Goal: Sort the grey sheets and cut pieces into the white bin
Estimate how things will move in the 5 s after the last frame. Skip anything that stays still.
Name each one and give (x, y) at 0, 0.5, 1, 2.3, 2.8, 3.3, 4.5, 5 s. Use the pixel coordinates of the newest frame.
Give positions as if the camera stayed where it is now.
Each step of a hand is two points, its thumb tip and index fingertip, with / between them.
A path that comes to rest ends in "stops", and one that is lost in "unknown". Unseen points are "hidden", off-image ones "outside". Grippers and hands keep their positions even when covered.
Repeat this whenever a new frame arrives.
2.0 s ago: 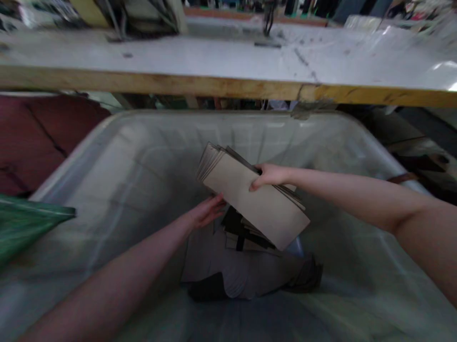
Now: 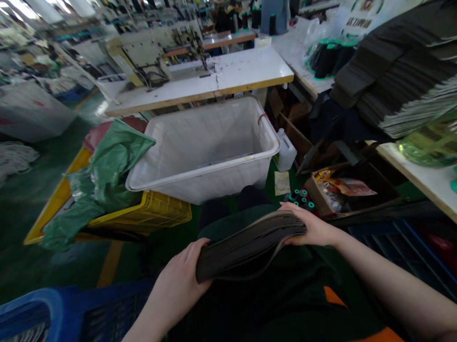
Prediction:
thick stack of grey sheets: (250, 246) (249, 263) (252, 256) (233, 254) (228, 250) (245, 258) (212, 259) (212, 269)
left hand: (206, 272)/(210, 244) (189, 298)/(196, 261) (207, 294)/(185, 258) (200, 288)/(185, 261) unknown
right hand: (287, 246)/(275, 218) (295, 251)/(281, 229) (293, 259)/(275, 227) (281, 256)/(275, 214) (279, 248)/(272, 215) (291, 260)/(283, 227) (242, 263)/(238, 251) (246, 267)/(240, 258)

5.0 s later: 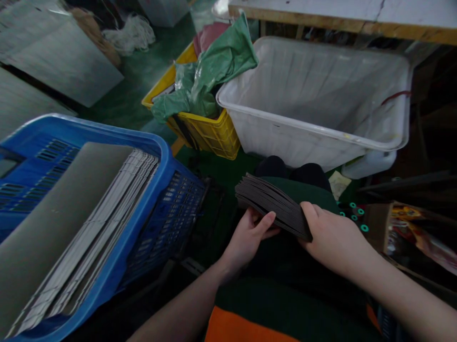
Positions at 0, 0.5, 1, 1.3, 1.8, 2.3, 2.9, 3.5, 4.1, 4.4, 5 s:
thick stack of grey sheets: (275, 206) (274, 204) (273, 199) (273, 198) (276, 201) (276, 198) stops
left hand: (272, 214)/(271, 206) (272, 213)/(271, 202) (271, 214)/(259, 204) (271, 214)/(252, 210) (269, 227)/(265, 210) (260, 221)/(267, 213) (260, 219)/(266, 212) (259, 218)/(265, 212) (259, 220)/(263, 202) (258, 218)/(265, 206) (261, 218)/(266, 207)
right hand: (304, 228)/(304, 217) (303, 228)/(303, 216) (301, 224)/(282, 193) (303, 224)/(285, 190) (304, 224)/(292, 185) (303, 221)/(292, 182) stops

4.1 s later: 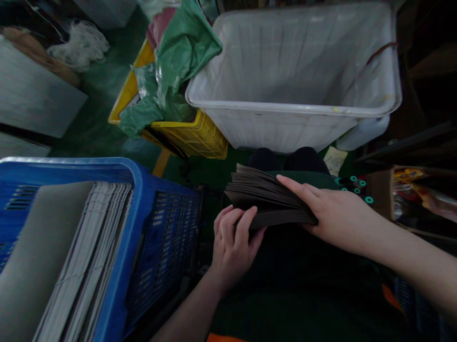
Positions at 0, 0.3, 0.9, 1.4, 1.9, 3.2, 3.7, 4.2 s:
right hand: (303, 215)/(283, 177) (304, 216)/(283, 177) (304, 217)/(283, 177) (306, 216)/(277, 183) (306, 218)/(276, 194) stops

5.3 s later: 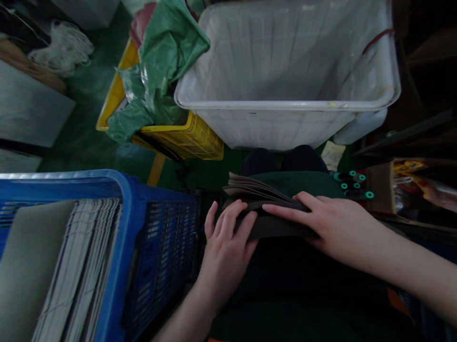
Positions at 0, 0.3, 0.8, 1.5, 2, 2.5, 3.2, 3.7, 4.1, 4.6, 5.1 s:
thick stack of grey sheets: (268, 208) (267, 208) (266, 210) (268, 210) (269, 210) (278, 213) (299, 321) (360, 228) (297, 203) (264, 191) (276, 203)
left hand: (251, 232)/(257, 215) (250, 230)/(250, 198) (250, 231)/(251, 191) (249, 230)/(250, 195) (249, 230)/(250, 201) (260, 223)/(261, 194) (282, 184)/(292, 203) unknown
right hand: (308, 225)/(271, 204) (306, 226)/(271, 209) (309, 228)/(270, 211) (306, 226)/(269, 210) (312, 226)/(272, 199) (311, 222)/(297, 203) (364, 266)/(335, 247) unknown

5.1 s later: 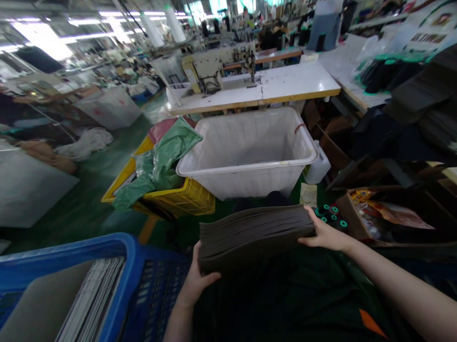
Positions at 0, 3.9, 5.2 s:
thin stack of grey sheets: hidden (254, 138) (261, 163)
left hand: (222, 272)/(209, 242) (219, 154)/(215, 159) (248, 183)/(248, 184)

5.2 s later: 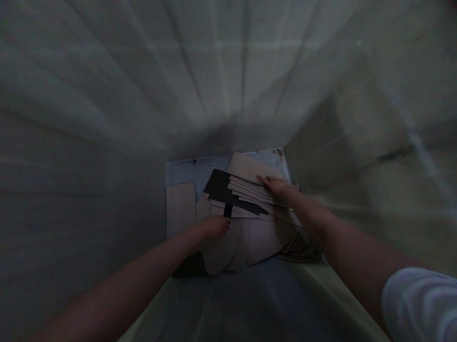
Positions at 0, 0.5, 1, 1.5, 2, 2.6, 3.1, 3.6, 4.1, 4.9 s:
thin stack of grey sheets: (256, 172) (257, 174) (257, 174) (259, 174) (258, 172) (255, 175) (236, 192) (228, 194) (235, 200) hidden
left hand: (230, 228)/(229, 225) (230, 227)/(231, 226) (233, 228)/(234, 227) (232, 227)/(233, 227) (232, 225)/(233, 226) (234, 209)/(233, 200) (218, 203)/(206, 171) (218, 201)/(212, 179) (221, 205)/(217, 199) unknown
right hand: (270, 186)/(261, 177) (268, 197)/(268, 185) (272, 193)/(266, 189) (269, 201)/(269, 192) (268, 195)/(268, 190) (278, 186)/(274, 185) (258, 203)/(255, 203) (258, 208)/(255, 209) (260, 198)/(258, 192) unknown

